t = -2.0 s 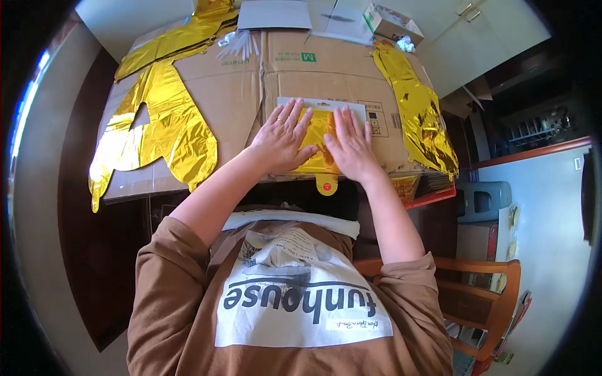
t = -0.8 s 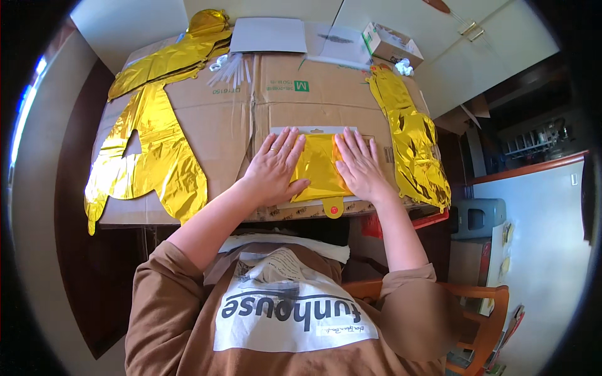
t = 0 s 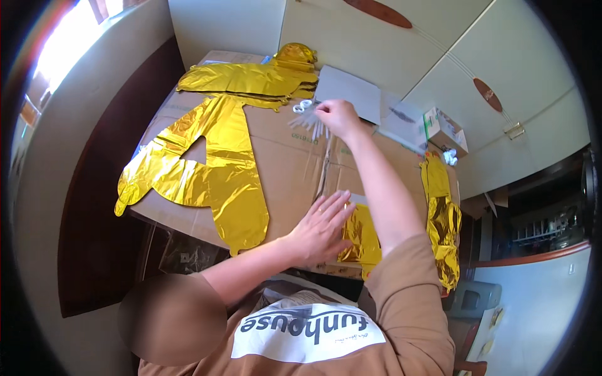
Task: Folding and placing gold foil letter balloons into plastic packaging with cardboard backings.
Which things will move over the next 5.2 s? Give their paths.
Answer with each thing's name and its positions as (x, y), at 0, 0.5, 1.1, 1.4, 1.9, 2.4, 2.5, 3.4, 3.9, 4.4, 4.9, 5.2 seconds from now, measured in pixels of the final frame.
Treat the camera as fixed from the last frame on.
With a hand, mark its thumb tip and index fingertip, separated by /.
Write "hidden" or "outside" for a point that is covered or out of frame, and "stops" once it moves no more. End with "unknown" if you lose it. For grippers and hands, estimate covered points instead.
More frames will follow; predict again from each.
folded gold foil balloon: (360, 235) (360, 235) (360, 235) (364, 231) (367, 229) (367, 227) (367, 228) (369, 228) (367, 226) (368, 223) (369, 223) (369, 218)
small white ribbon roll: (298, 108) (306, 114) (386, 239) (387, 238) (405, 244) (355, 239) (355, 239) (371, 238) (370, 237) hidden hidden hidden
left hand: (347, 244)/(353, 201) (329, 248)/(340, 227) (336, 258)/(346, 244) (334, 255)/(349, 244) (346, 234)/(352, 228) (345, 226)/(350, 218) (344, 226)/(350, 218) (346, 225)/(351, 218) (347, 224)/(352, 217) (344, 223)/(352, 216) (346, 222)/(351, 215) (352, 221)/(352, 213)
right hand: (314, 112)/(316, 111) (303, 116)/(304, 116) (387, 243)/(390, 240) (387, 242)/(389, 238) (405, 246)/(409, 247) (379, 263)/(386, 252) (374, 276)/(381, 260) (364, 275)/(374, 253) (372, 277)/(375, 268) (384, 241)/(392, 240) (371, 242)/(385, 246) (361, 241)/(368, 233)

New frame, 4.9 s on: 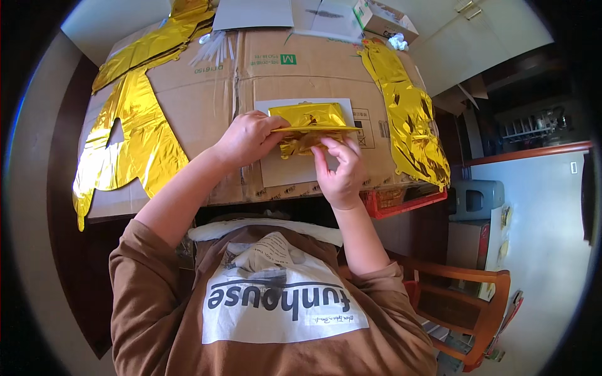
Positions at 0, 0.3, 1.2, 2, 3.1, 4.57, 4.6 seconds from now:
folded gold foil balloon: (309, 128) (308, 123) (311, 129) (304, 140) (307, 141) (315, 139) (315, 139)
left hand: (279, 134)/(283, 126) (284, 131)/(282, 122) (281, 149)/(285, 142) (292, 163)/(288, 109) (310, 158)/(298, 107) (305, 163)/(286, 114) (305, 163)/(285, 113)
right hand: (314, 148)/(328, 146) (305, 151)/(308, 139) (327, 189)/(327, 180) (319, 136)/(332, 105) unknown

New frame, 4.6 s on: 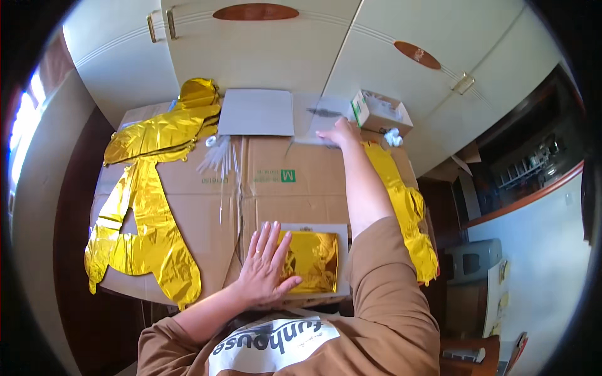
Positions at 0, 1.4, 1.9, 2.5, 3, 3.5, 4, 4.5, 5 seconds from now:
folded gold foil balloon: (310, 260) (302, 287) (299, 282) (326, 289) (317, 297) (311, 278) (329, 274) (310, 287) (304, 293)
grey cardboard backing card: (307, 261) (300, 287) (297, 279) (321, 287) (310, 298) (307, 279) (328, 276) (307, 286) (303, 291)
clear plastic packaging bag: (320, 119) (302, 173) (292, 192) (292, 209) (289, 216) (291, 224) (304, 230) (294, 232) (291, 248)
left hand: (301, 279)/(285, 234) (290, 191)/(276, 181) (276, 224)/(273, 216) (284, 223)/(278, 220) (279, 234)/(279, 228) (281, 234)/(282, 227) (282, 258)/(286, 255) (238, 245)/(238, 231) (267, 288)/(277, 277)
right hand: (327, 123)/(339, 122) (321, 274)/(336, 248) (320, 310)/(314, 300) (336, 303)/(337, 289) (335, 300)/(332, 293) (327, 283)/(327, 274) (337, 286)/(342, 274) (321, 301)/(324, 287) (312, 308)/(315, 290)

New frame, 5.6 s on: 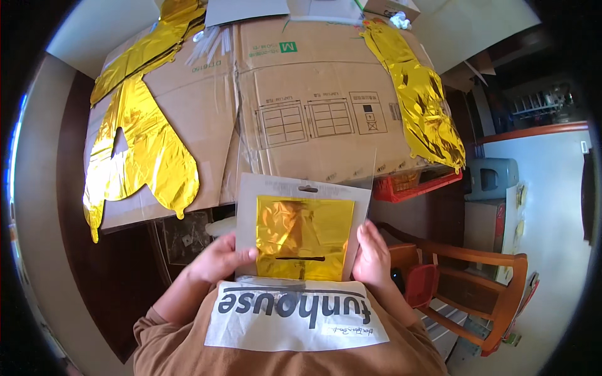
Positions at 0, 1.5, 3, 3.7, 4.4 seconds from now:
folded gold foil balloon: (304, 237) (314, 172) (309, 161) (320, 128) (310, 132)
grey cardboard backing card: (302, 231) (304, 167) (300, 165) (313, 128) (310, 129)
clear plastic packaging bag: (305, 207) (304, 166) (300, 166) (313, 132) (310, 131)
left hand: (257, 251)/(267, 239) (271, 215)/(243, 171) (271, 216)/(257, 175) (289, 176)/(291, 168) (289, 178)/(292, 170)
right hand: (356, 233)/(346, 220) (343, 205)/(355, 176) (352, 201)/(351, 205) (329, 202)/(338, 195) (296, 196)/(299, 167)

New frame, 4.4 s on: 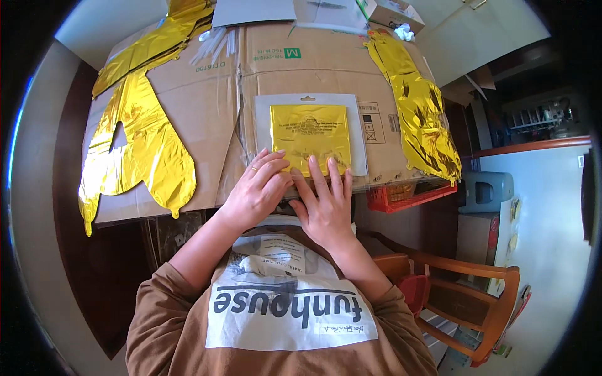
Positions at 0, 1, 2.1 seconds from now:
folded gold foil balloon: (310, 139) (301, 123) (301, 123)
grey cardboard backing card: (310, 136) (294, 118) (294, 118)
clear plastic packaging bag: (310, 138) (296, 121) (296, 121)
left hand: (286, 184)/(289, 176) (309, 185)/(321, 162) (305, 191)/(314, 167)
right hand: (292, 202)/(296, 173) (327, 131)/(331, 127) (211, 64)/(227, 54)

